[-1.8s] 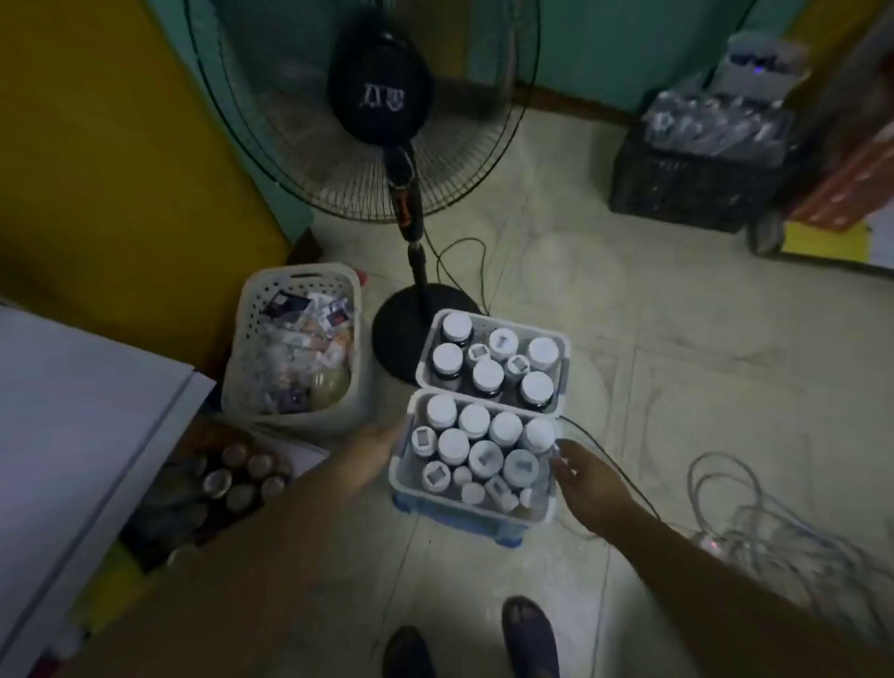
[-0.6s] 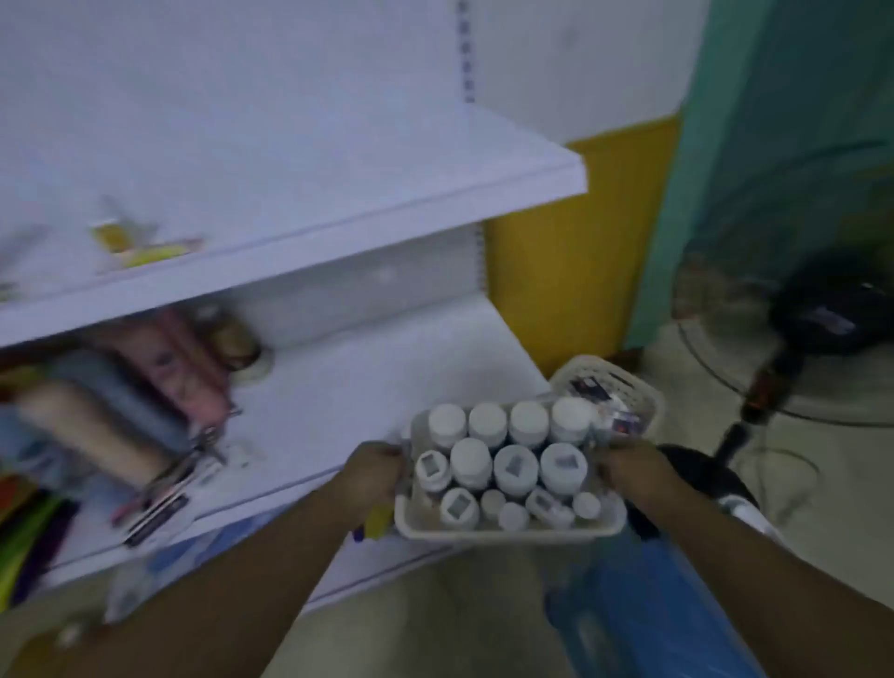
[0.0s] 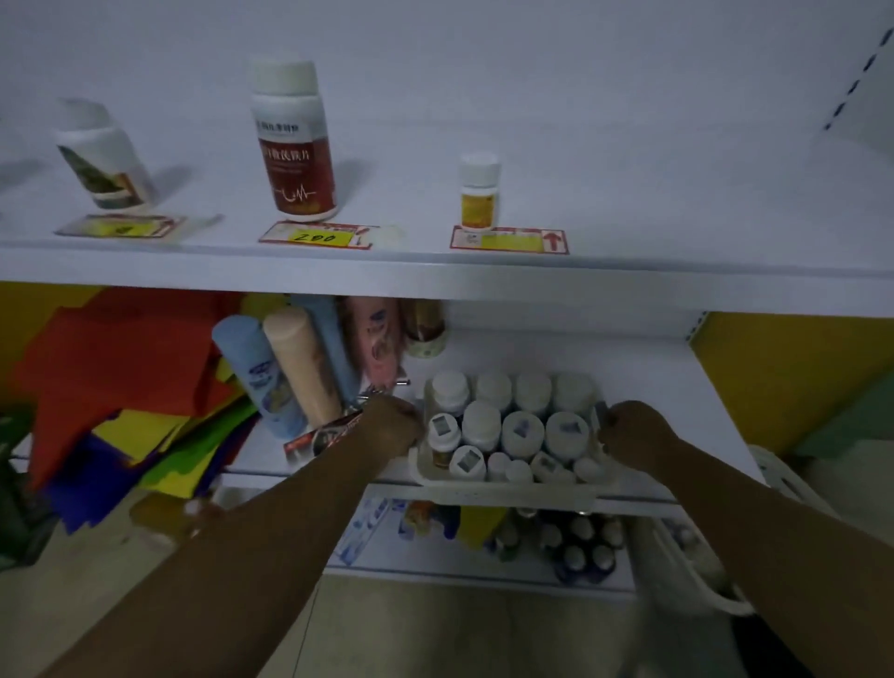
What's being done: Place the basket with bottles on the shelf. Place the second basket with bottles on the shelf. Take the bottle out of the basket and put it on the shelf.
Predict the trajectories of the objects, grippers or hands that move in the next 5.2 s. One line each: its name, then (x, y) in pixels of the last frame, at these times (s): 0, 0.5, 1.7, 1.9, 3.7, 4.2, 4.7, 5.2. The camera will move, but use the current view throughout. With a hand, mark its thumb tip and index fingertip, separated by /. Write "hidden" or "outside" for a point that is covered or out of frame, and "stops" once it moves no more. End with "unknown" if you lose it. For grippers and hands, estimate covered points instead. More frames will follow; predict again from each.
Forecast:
white basket of white bottles: (510, 440) (487, 427) hidden hidden (468, 426) stops
white basket of mixed bottles: outside outside outside outside (677, 453) (656, 458) stops
dark bottle with pink label: outside outside outside outside outside (791, 602) (662, 432) (605, 445)
dark bottle with pink label: outside outside outside outside outside (712, 470) (725, 435) (688, 455)
left hand: (416, 433)/(420, 434) (410, 399)/(409, 417) outside outside (645, 394)/(622, 405) unknown
right hand: (602, 427)/(613, 443) (566, 413)/(572, 429) outside outside (797, 453)/(796, 445) (740, 411)/(747, 417) (771, 409)/(782, 383) (734, 422)/(718, 404)

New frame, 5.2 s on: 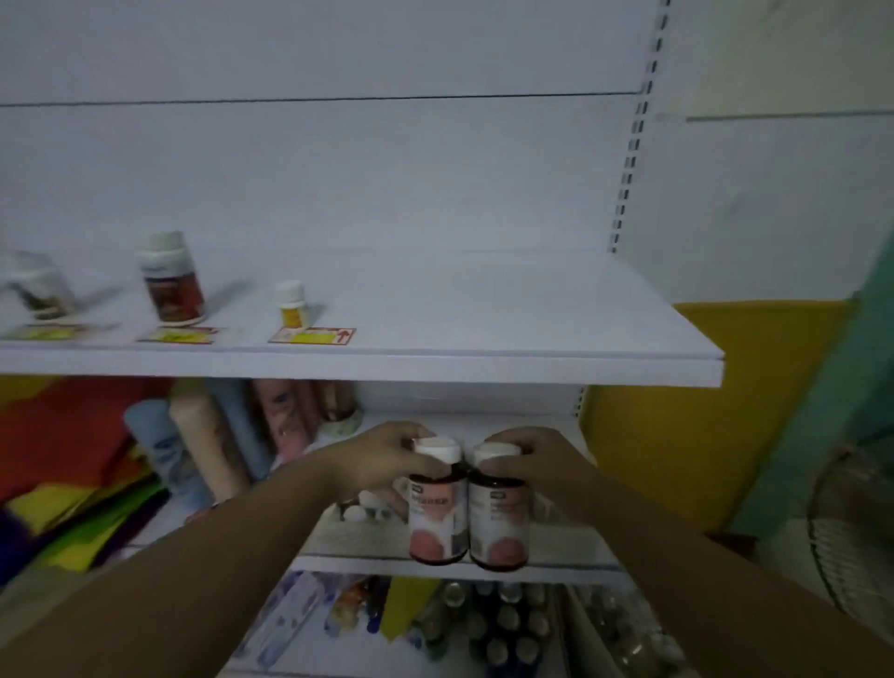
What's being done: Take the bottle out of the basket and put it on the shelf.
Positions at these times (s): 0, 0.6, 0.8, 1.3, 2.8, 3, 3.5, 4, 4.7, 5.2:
dark bottle with pink label: (437, 500) outside outside outside hidden outside stops
dark bottle with pink label: (499, 506) outside outside outside outside outside stops
dark bottle with pink label: (482, 459) (482, 459) (482, 459) (482, 459) (482, 459) (482, 459) (482, 459) (482, 459) (482, 459) (447, 463)
left hand: (448, 468)/(444, 450) outside outside outside outside outside outside (102, 436)/(222, 373) (421, 461)/(436, 451) unknown
right hand: (480, 466)/(482, 454) outside outside outside outside outside outside (110, 519)/(250, 445) (436, 516)/(471, 484) (460, 494)/(484, 467)

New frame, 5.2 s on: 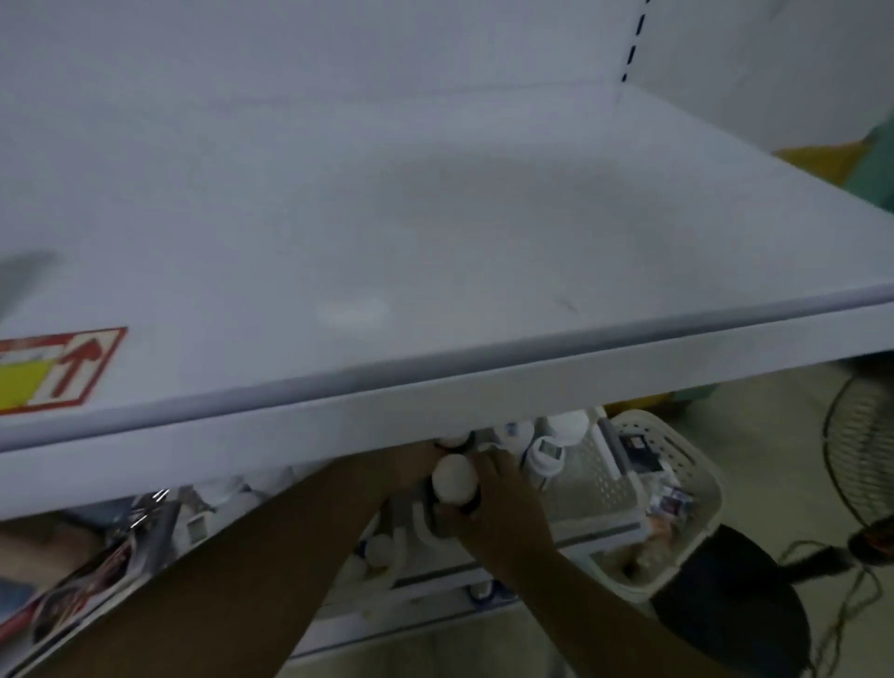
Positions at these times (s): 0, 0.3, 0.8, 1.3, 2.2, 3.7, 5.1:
dark bottle with pink label: (396, 477) (360, 510) (263, 597) hidden hidden outside outside
dark bottle with pink label: (454, 485) (462, 482) (373, 674) hidden hidden outside outside
right hand: (435, 504)/(459, 450) (440, 508)/(464, 464) (320, 620)/(334, 552) unknown

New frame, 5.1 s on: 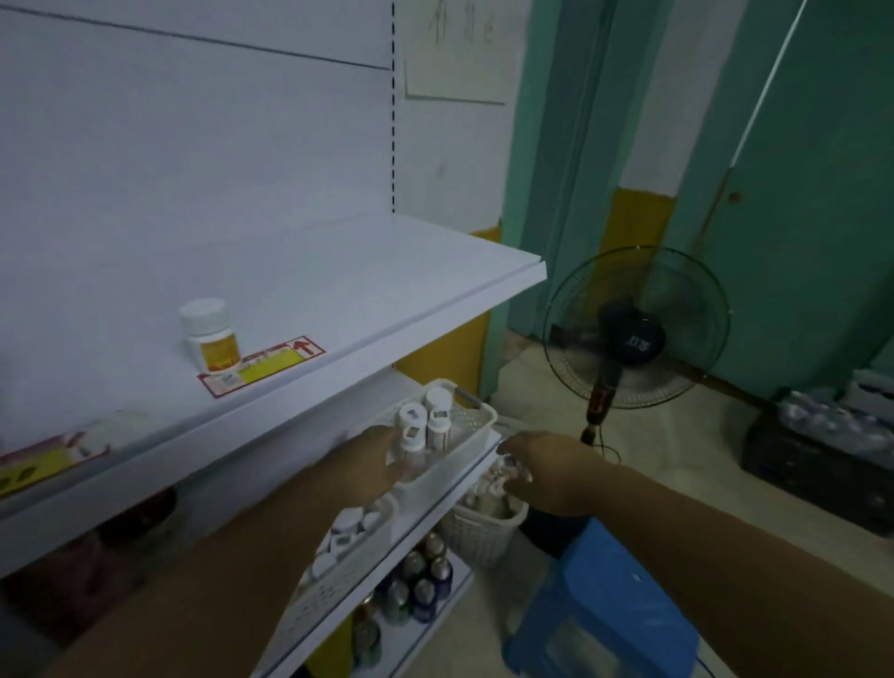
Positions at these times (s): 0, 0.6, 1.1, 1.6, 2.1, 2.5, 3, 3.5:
small bottle with green-orange label: (412, 450) (411, 435) (410, 426) (370, 495) outside hidden hidden outside
small bottle with green-orange label: (439, 431) (444, 414) (442, 415) (396, 464) (162, 569) outside outside outside
right hand: (499, 476)/(495, 440) (456, 421)/(449, 408) (434, 417)/(436, 405) (376, 433)/(363, 449) (39, 520)/(29, 545) unknown

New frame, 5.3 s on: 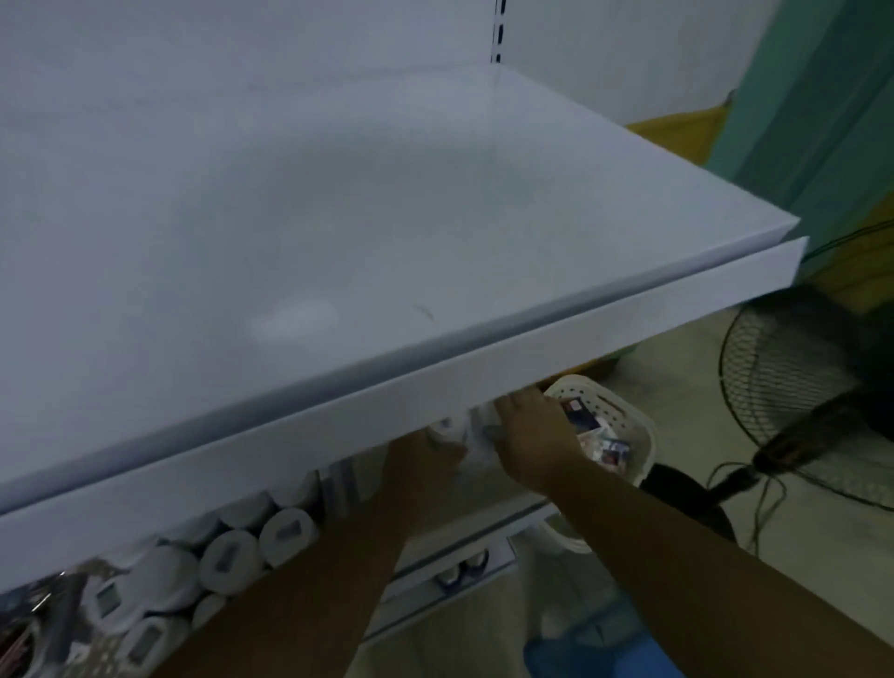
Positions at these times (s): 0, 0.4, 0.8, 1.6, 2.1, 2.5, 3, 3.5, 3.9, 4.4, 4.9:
white bottle with grey print: (447, 431) (437, 427) (452, 610) hidden hidden hidden hidden hidden hidden hidden hidden
white bottle with grey print: (487, 419) (488, 408) (529, 516) hidden hidden hidden hidden hidden hidden hidden hidden
left hand: (467, 445)/(446, 423) (457, 426)/(453, 417) (438, 556)/(466, 524) unknown
right hand: (499, 426)/(498, 386) (478, 427)/(504, 387) (555, 485)/(536, 479) unknown

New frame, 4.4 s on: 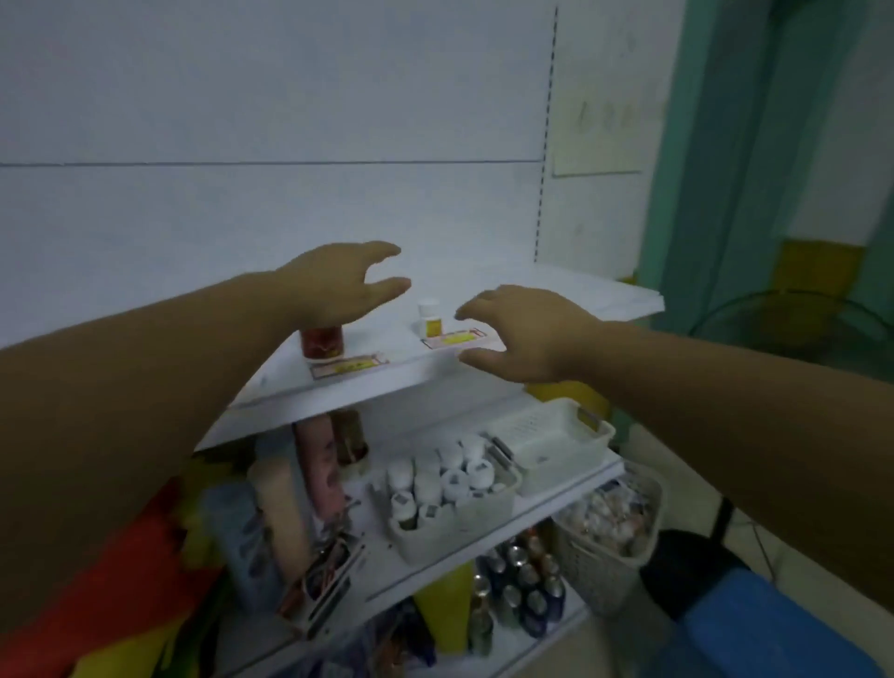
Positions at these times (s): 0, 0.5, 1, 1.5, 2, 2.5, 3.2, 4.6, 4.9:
white bottle with red label: (427, 485) (427, 485) (429, 482) (425, 458) (457, 433) (423, 363) (368, 261) hidden hidden
white bottle with grey print: (453, 482) (453, 482) (451, 480) (461, 448) (481, 417) (469, 337) (444, 249) (0, 252) outside
left hand: (408, 277)/(399, 246) (422, 488)/(424, 478) (437, 488)/(423, 470) (427, 449)/(415, 447) (440, 388)/(440, 392) (401, 310)/(404, 288) (367, 231)/(376, 210) outside outside
right hand: (458, 348)/(455, 308) (508, 494)/(502, 480) (446, 487)/(450, 470) (453, 439)/(456, 424) (467, 390)/(455, 386) (465, 306)/(433, 296) (430, 211)/(423, 196) outside outside

